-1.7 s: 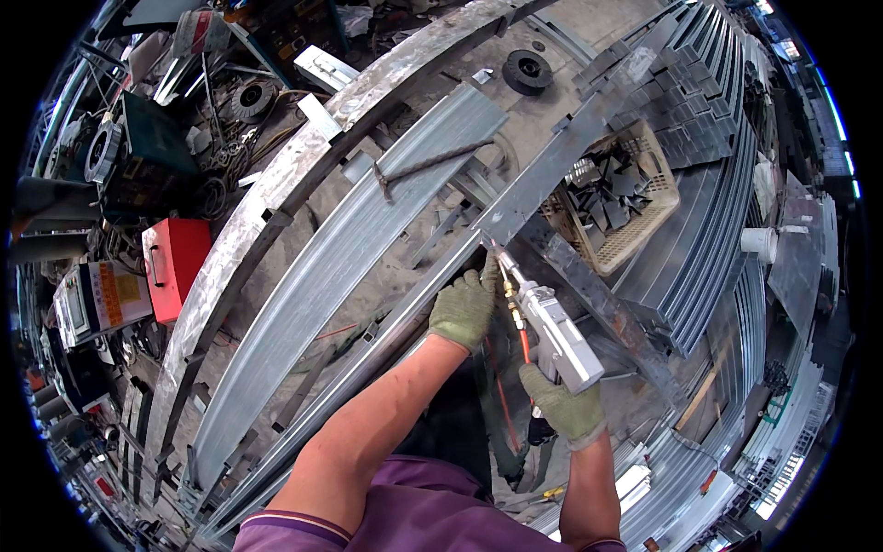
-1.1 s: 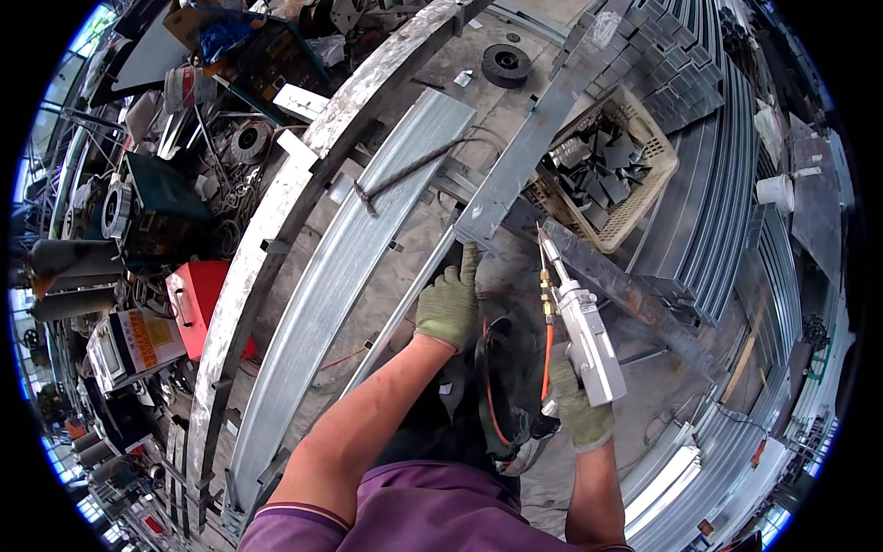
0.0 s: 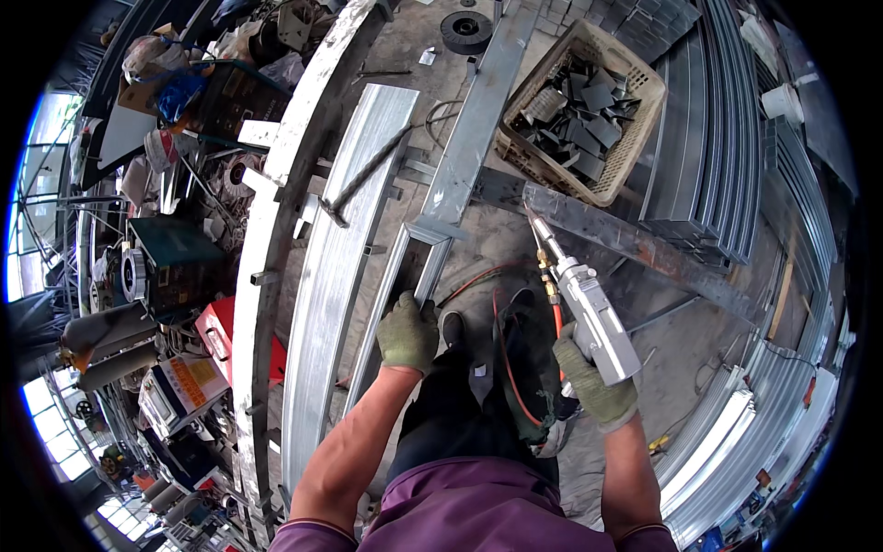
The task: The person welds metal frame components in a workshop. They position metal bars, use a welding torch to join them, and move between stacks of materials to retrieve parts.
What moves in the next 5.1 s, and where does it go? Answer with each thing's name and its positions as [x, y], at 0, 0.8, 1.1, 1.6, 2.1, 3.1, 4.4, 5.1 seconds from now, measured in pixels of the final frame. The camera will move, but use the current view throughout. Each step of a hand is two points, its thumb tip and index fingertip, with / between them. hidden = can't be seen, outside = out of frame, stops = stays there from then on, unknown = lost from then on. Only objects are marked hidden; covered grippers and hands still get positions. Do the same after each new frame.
silver handheld welding torch: [592, 315] [635, 162] [551, 201] [525, 183] [519, 188] [518, 191] [500, 165] [500, 165]
left hand: [429, 303]/[413, 305] [447, 297]/[429, 298] stops
right hand: [561, 347]/[565, 335] [663, 228]/[648, 196] [591, 219]/[564, 205] [566, 202]/[544, 192] [561, 207]/[542, 194] [561, 206]/[540, 194] [549, 179]/[526, 176] [546, 179]/[522, 175]

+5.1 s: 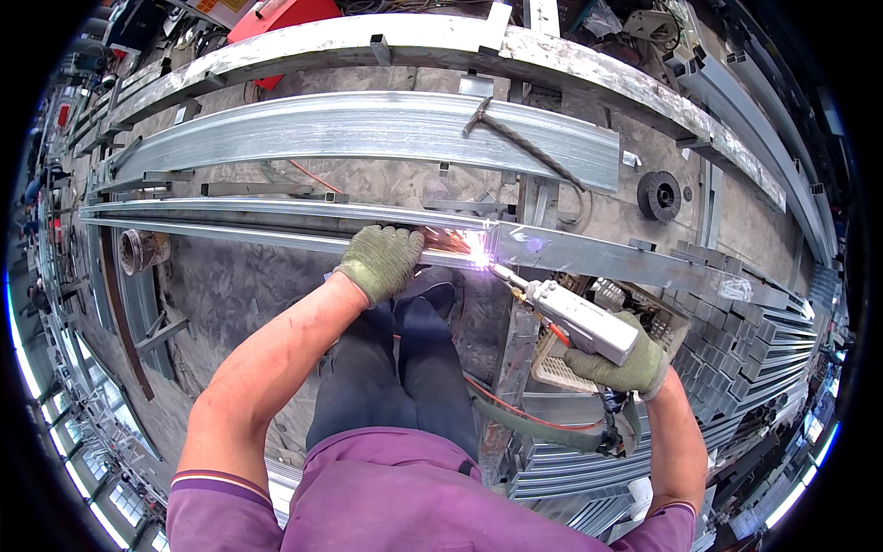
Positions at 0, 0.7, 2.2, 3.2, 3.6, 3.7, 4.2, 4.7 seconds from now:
right hand: [571, 363]/[569, 337] [574, 366]/[572, 340] [576, 371]/[578, 351] [563, 369]/[565, 350] stops

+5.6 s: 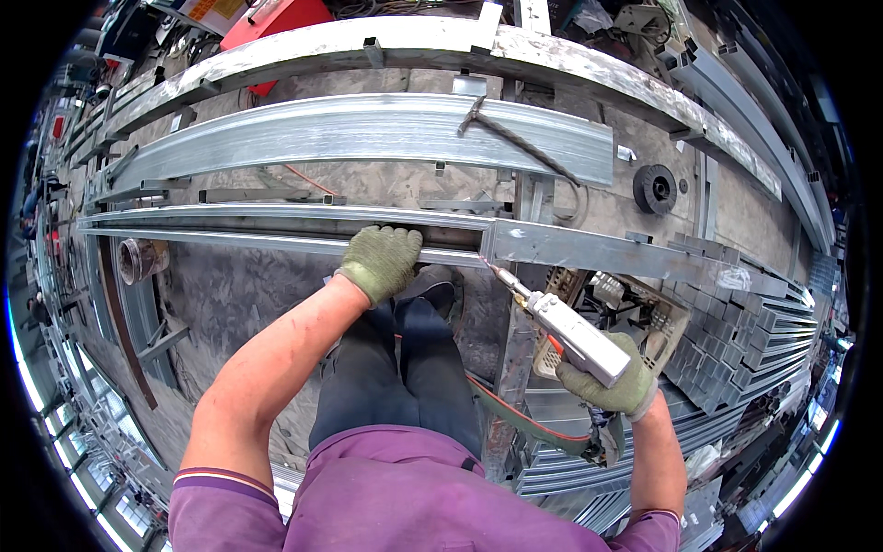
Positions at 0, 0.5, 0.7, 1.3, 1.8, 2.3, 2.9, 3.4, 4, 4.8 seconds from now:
right hand: [565, 374]/[566, 355] [561, 368]/[561, 349] [559, 366]/[561, 350] [557, 365]/[562, 348] [556, 368]/[558, 344] [556, 371]/[555, 340] [553, 370]/[552, 342] [556, 369]/[553, 340] [562, 376]/[562, 353] [552, 382]/[558, 362]

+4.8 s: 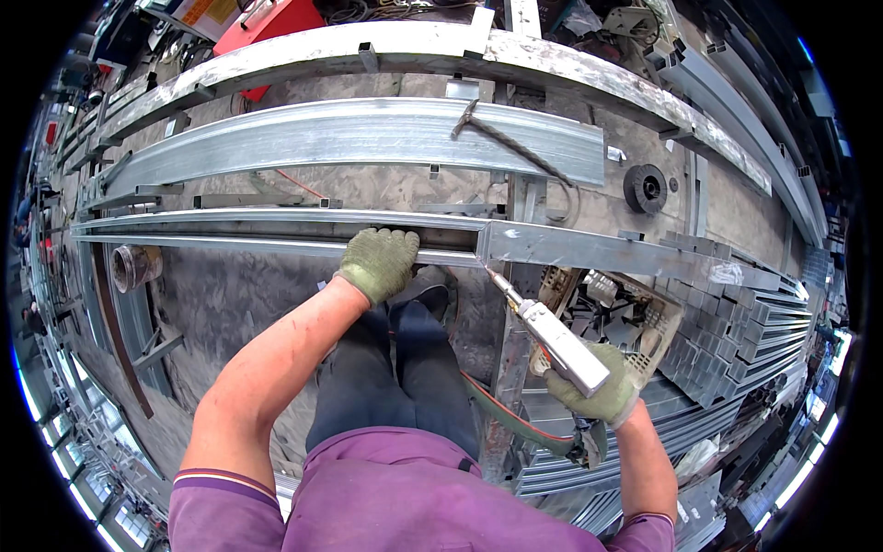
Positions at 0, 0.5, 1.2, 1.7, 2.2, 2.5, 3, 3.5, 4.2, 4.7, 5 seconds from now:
silver handheld welding torch: [556, 339] [553, 351] [473, 337] [460, 325] [455, 324] [451, 324] [450, 327] [449, 327] [450, 326] [458, 369] [472, 371]
left hand: [413, 270]/[404, 248] [411, 267]/[403, 247] [365, 247]/[371, 208] [343, 229]/[344, 204] [343, 229]/[345, 205] [343, 229]/[345, 205] [342, 229]/[345, 205] [343, 229]/[345, 205] [344, 231]/[345, 206] [346, 233]/[346, 207] [352, 233]/[353, 205]
right hand: [551, 378]/[556, 358] [532, 387]/[541, 367] [425, 346]/[436, 347] [413, 330]/[425, 331] [409, 328]/[422, 328] [410, 328]/[423, 326] [407, 327]/[419, 328] [406, 331]/[421, 325] [407, 330]/[421, 325] [413, 363]/[424, 362] [427, 368]/[437, 366]

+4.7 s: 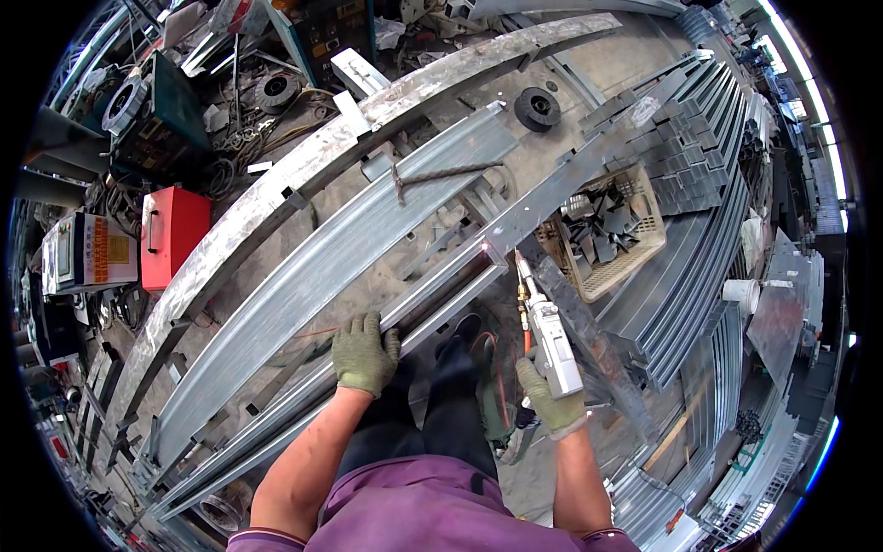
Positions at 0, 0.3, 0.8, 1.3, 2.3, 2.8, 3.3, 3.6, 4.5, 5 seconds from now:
silver handheld welding torch: [552, 341] [562, 332] [467, 299] [371, 326] [201, 447] [149, 455] [179, 428] [184, 444] [190, 456] [150, 483]
small rectangular metal piece: hidden hidden hidden hidden hidden [166, 433] [166, 433] [166, 433] [173, 443] [173, 495]
left hand: [394, 332]/[376, 316] [397, 329]/[379, 311] [351, 467]/[345, 465] [489, 478]/[492, 478] [363, 508]/[370, 505] [283, 551]/[290, 549] [171, 489]/[163, 479] [177, 494]/[170, 483] [166, 463]/[144, 446] [168, 514]/[148, 500]
right hand: [523, 365]/[528, 359] [535, 359]/[539, 352] [470, 342]/[472, 330] [399, 365]/[379, 351] [217, 476]/[210, 465] [163, 484]/[160, 473] [188, 456]/[187, 444] [188, 466]/[188, 455] [203, 486]/[192, 468] [166, 515]/[164, 499]

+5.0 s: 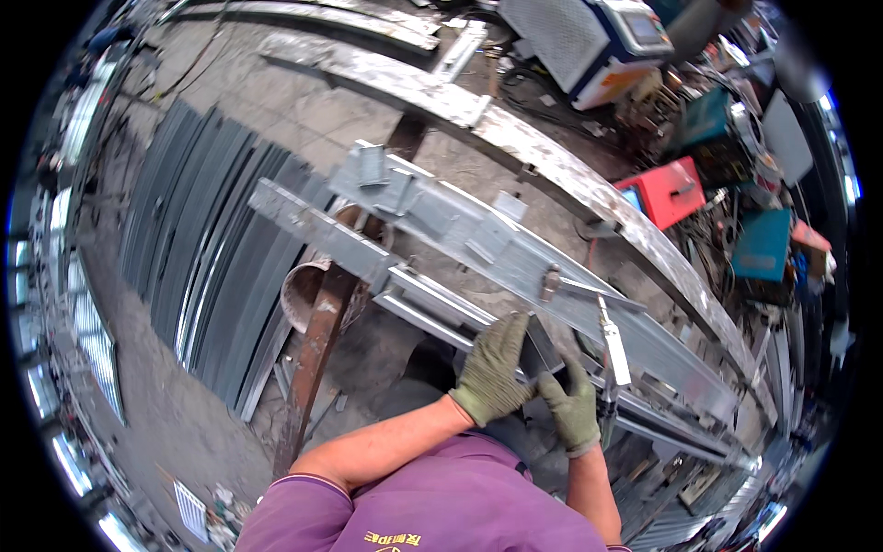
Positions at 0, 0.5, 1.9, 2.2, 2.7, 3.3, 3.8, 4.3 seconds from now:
small rectangular metal piece: [538, 349] [461, 344] [457, 315] stops
left hand: [541, 379]/[522, 314] [428, 345]/[423, 332] [404, 290]/[382, 284] [401, 293]/[381, 286] [401, 291]/[380, 282] [412, 290]/[380, 262] [419, 299]/[392, 275] [415, 297]/[393, 273]
right hand: [543, 378]/[556, 356] [466, 360]/[470, 338] [483, 335]/[487, 316] [485, 335]/[487, 318] [482, 326]/[480, 312] [476, 322]/[479, 310] [488, 330]/[483, 311] [489, 329]/[484, 314]

